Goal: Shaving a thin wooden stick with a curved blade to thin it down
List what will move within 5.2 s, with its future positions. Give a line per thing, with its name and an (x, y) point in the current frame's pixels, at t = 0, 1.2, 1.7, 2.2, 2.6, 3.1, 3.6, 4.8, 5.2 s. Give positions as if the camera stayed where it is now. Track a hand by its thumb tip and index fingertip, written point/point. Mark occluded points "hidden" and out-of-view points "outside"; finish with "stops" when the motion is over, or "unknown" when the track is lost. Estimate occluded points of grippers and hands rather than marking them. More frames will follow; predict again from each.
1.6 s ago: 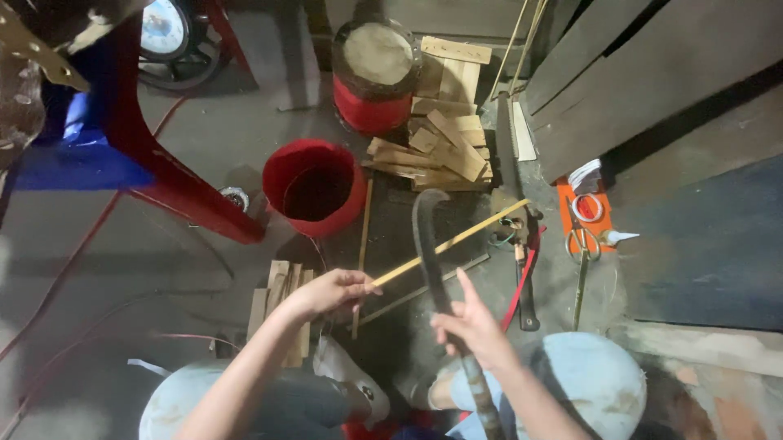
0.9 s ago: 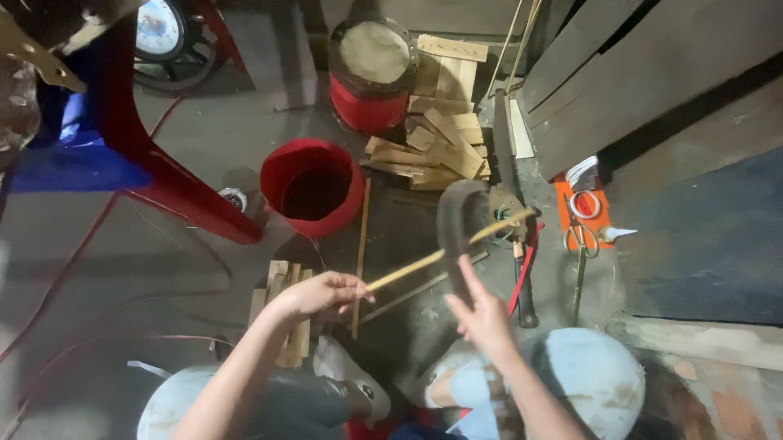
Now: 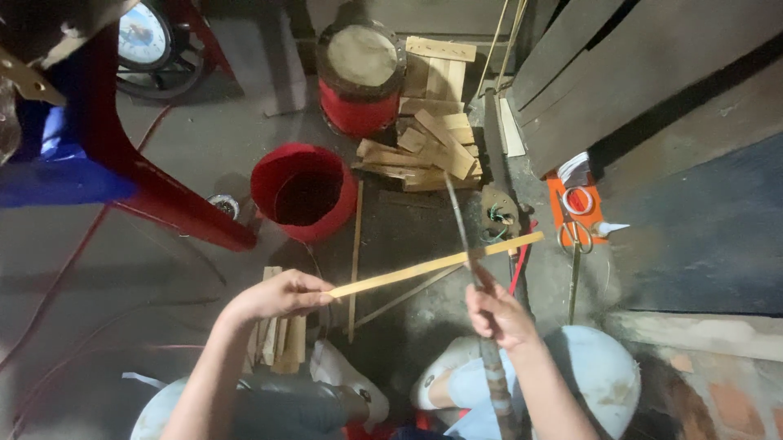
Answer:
curved billhook knife: (480, 293) (478, 285) (474, 286) (412, 307) (462, 290) (415, 305) (469, 292) (508, 281) (565, 272)
thin bamboo strip: (428, 266) (506, 246) (495, 241) (486, 220) (486, 244) (489, 231) (499, 249) (458, 264) (436, 265)
left hand: (330, 300)/(338, 305) (355, 277)/(371, 282) (374, 296)/(379, 304) (395, 289)/(396, 296) (370, 294)/(369, 305) (376, 288)/(375, 299) (362, 294)/(361, 306) (340, 296)/(338, 308) (313, 292)/(316, 305)
right hand: (471, 294)/(468, 263) (471, 281)/(458, 257) (464, 282)/(456, 260) (407, 322)/(402, 279) (450, 294)/(444, 263) (416, 321)/(402, 281) (460, 297)/(445, 256) (501, 282)/(487, 257) (564, 272)/(553, 250)

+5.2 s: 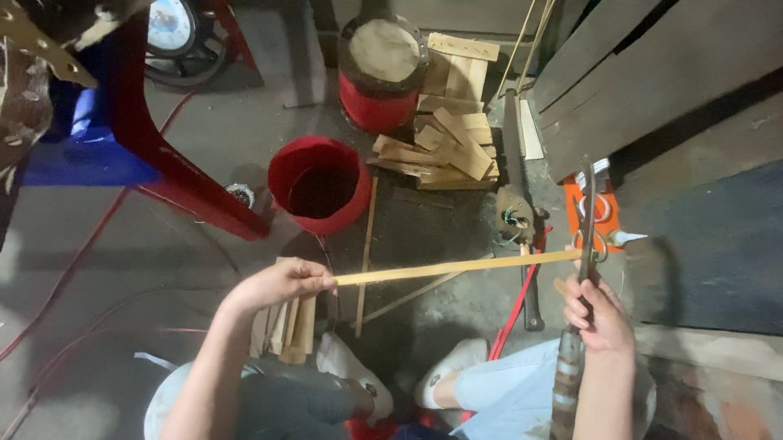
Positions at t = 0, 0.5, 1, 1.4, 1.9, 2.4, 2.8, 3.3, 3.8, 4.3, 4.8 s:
curved billhook knife: (584, 281) (473, 293) (431, 309) (486, 294) (598, 291) (445, 304) (457, 300) (461, 299) (512, 295) (484, 297) (500, 294)
thin bamboo strip: (453, 266) (459, 221) (501, 262) (476, 267) (425, 235) (470, 235) (471, 240) (468, 242) (454, 259) (469, 264) (460, 254)
left hand: (329, 286)/(331, 299) (375, 281)/(391, 282) (375, 297)/(393, 300) (345, 293)/(363, 298) (300, 279)/(322, 281) (381, 286)/(396, 293) (392, 300)/(407, 304) (400, 308)/(414, 308) (368, 298)/(382, 296) stops
right hand: (583, 281)/(573, 258) (461, 298)/(460, 265) (433, 329)/(420, 280) (486, 301)/(478, 271) (597, 298)/(587, 256) (432, 314)/(455, 266) (444, 304)/(464, 258) (448, 298)/(464, 258) (503, 287)/(519, 248) (473, 298)/(501, 254) (487, 292)/(506, 250)

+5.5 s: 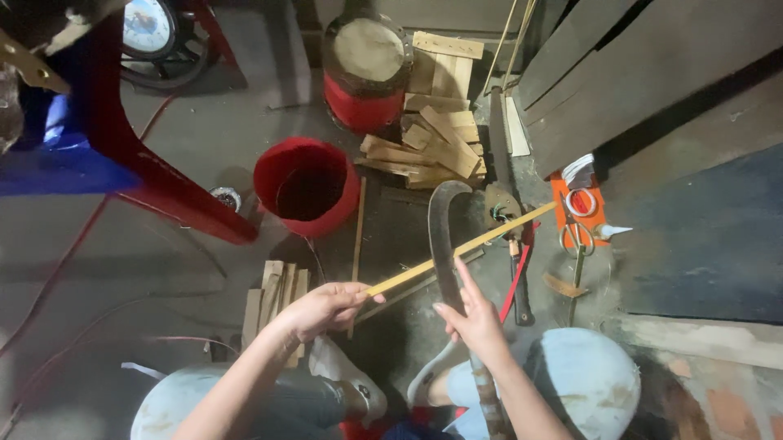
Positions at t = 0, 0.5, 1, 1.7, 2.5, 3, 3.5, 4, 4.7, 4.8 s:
curved billhook knife: (451, 297) (457, 298) (446, 304) (447, 299) (415, 309) (424, 307) (550, 286) (576, 275) (554, 282) (555, 283)
thin bamboo strip: (455, 252) (457, 252) (466, 259) (440, 256) (484, 244) (521, 245) (431, 267) (398, 261) (478, 294) (468, 296)
left hand: (363, 296)/(381, 301) (361, 295)/(379, 299) (376, 304)/(385, 290) (369, 302)/(377, 289) (375, 278)/(383, 300) (393, 291)/(384, 309) (299, 290)/(297, 296) (295, 284)/(289, 294) (383, 320)/(381, 326) (380, 330)/(377, 331)
right hand: (437, 308)/(461, 257) (440, 306)/(475, 253) (431, 316)/(459, 256) (433, 304)/(452, 259) (426, 319)/(411, 285) (430, 318)/(411, 280) (561, 259)/(546, 287) (585, 254)/(566, 272) (560, 266)/(546, 237) (558, 267)/(560, 231)

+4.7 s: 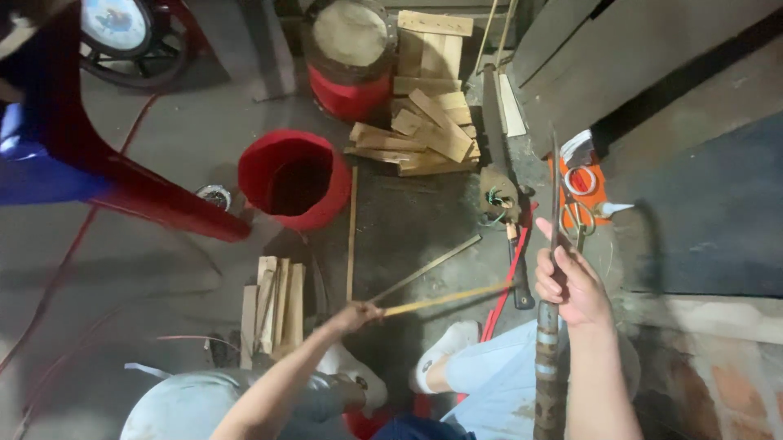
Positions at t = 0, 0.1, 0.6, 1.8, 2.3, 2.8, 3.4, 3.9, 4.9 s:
curved billhook knife: (552, 266) (553, 268) (523, 272) (419, 306) (455, 294) (437, 300) (465, 286) (480, 281) (540, 271)
thin bamboo strip: (440, 299) (442, 299) (416, 313) stops
thin bamboo strip: (351, 247) (351, 247) (351, 247) (494, 210) (499, 232) (531, 228) (495, 232) (470, 245) (415, 256)
left hand: (384, 310)/(383, 316) (383, 320)/(379, 321) (345, 290)/(337, 289) (407, 286)/(408, 295) (388, 296)/(397, 305) (383, 291)/(396, 299) (399, 301)/(395, 294) (374, 290)/(376, 301) (316, 281)/(319, 289)
right hand: (558, 250)/(543, 221) (556, 251)/(558, 214) (528, 249)/(511, 253) (416, 311)/(409, 269) (450, 294)/(445, 261) (435, 305)/(426, 268) (460, 281)/(453, 252) (473, 279)/(465, 247) (549, 249)/(535, 252)

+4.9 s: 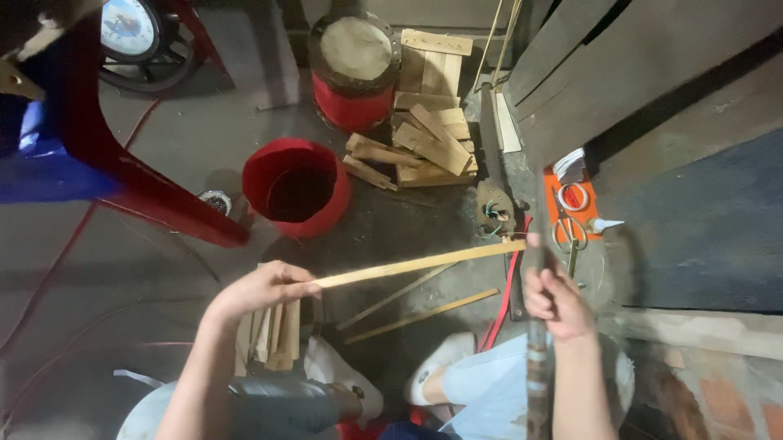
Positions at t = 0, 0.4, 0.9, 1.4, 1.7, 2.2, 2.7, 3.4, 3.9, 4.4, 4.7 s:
curved billhook knife: (536, 281) (477, 291) (446, 297) (561, 274) (443, 298) (493, 284) (414, 314) (595, 273) (461, 294) (536, 275) (592, 277)
thin bamboo strip: (414, 265) (426, 231) (462, 266) (403, 237) (488, 247) (511, 251) (497, 241) (440, 263) (438, 239) (474, 242) (452, 241)
left hand: (316, 288)/(319, 296) (352, 276)/(357, 281) (362, 298)/(367, 304) (328, 279)/(331, 283) (393, 287)/(399, 289) (365, 307)/(376, 311) (392, 302)/(391, 314) (297, 292)/(306, 302) (342, 270)/(348, 264) (322, 276)/(331, 267) (325, 270)/(337, 270)
right hand: (544, 260)/(531, 263) (472, 286)/(465, 283) (444, 302)/(433, 264) (559, 264)/(542, 269) (439, 296)/(427, 279) (490, 281)/(474, 246) (419, 322)/(404, 291) (609, 255)/(596, 280) (472, 311)/(439, 274) (553, 285)/(512, 265) (604, 283)/(554, 249)

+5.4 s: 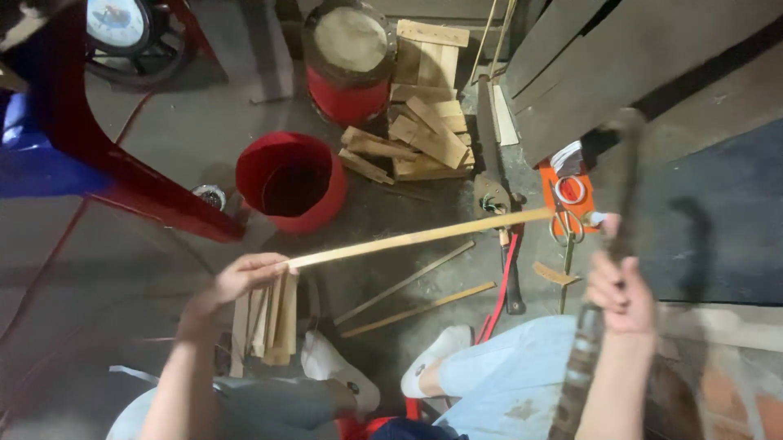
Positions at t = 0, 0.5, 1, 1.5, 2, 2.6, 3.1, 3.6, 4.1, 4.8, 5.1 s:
curved billhook knife: (614, 257) (555, 268) (477, 271) (420, 251) (464, 248) (517, 264) (436, 272) (448, 264) (456, 265) (394, 301) (407, 288)
thin bamboo strip: (414, 238) (419, 317) stops
thin bamboo strip: (404, 284) (404, 284) (423, 251) (510, 167) (469, 211) (412, 185) (500, 239) (480, 229) (434, 226) (425, 237) (383, 246)
left hand: (287, 272)/(300, 276) (361, 325)/(355, 309) (371, 285)/(368, 282) (397, 251)/(403, 242) (347, 264)/(350, 281) (329, 238)/(334, 228) (354, 265)/(361, 270) (372, 288)/(380, 282) (351, 273)/(359, 276) (372, 269)/(376, 263) (357, 271)/(359, 266)
right hand: (627, 249)/(609, 255) (552, 251)/(550, 232) (470, 259)/(465, 247) (416, 254)/(406, 236) (459, 249)/(441, 225) (515, 228)/(505, 239) (431, 279)/(418, 252) (442, 273)/(432, 244) (450, 278)/(440, 246) (387, 310)/(391, 264) (395, 299)/(409, 253)

